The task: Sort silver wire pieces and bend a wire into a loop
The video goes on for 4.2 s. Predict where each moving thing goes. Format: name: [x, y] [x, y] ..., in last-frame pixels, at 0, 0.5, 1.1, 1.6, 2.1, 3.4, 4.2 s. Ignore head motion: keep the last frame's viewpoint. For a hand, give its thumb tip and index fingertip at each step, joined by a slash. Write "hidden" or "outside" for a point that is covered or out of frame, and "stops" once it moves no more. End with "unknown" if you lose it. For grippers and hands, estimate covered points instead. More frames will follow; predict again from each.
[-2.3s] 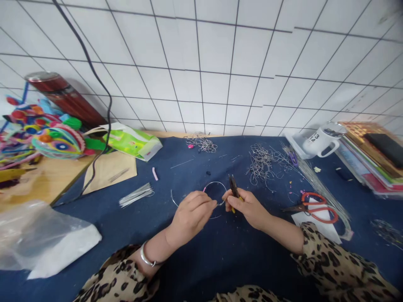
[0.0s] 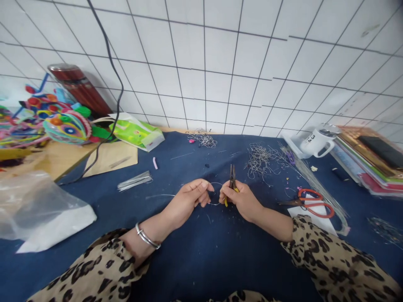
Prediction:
silver wire loop with pink bead: [215, 183] [217, 175] [216, 169] [215, 180] [215, 172] [215, 181] [207, 182]
yellow-handled pliers: [232, 183] [236, 179] [233, 181] [231, 183] [234, 181] [230, 185] [219, 193]
left hand: [207, 182]/[213, 189] [209, 184]/[214, 192] [207, 182]/[214, 184] [208, 182]/[212, 183] [206, 183]/[211, 184] [210, 185]/[213, 183] [199, 178]/[201, 184]
right hand: [224, 187]/[224, 191] [228, 182]/[228, 185] [225, 187]/[223, 188] [222, 190]/[223, 192] [225, 188]/[223, 186] [223, 191]/[222, 195] [221, 194]/[217, 206]

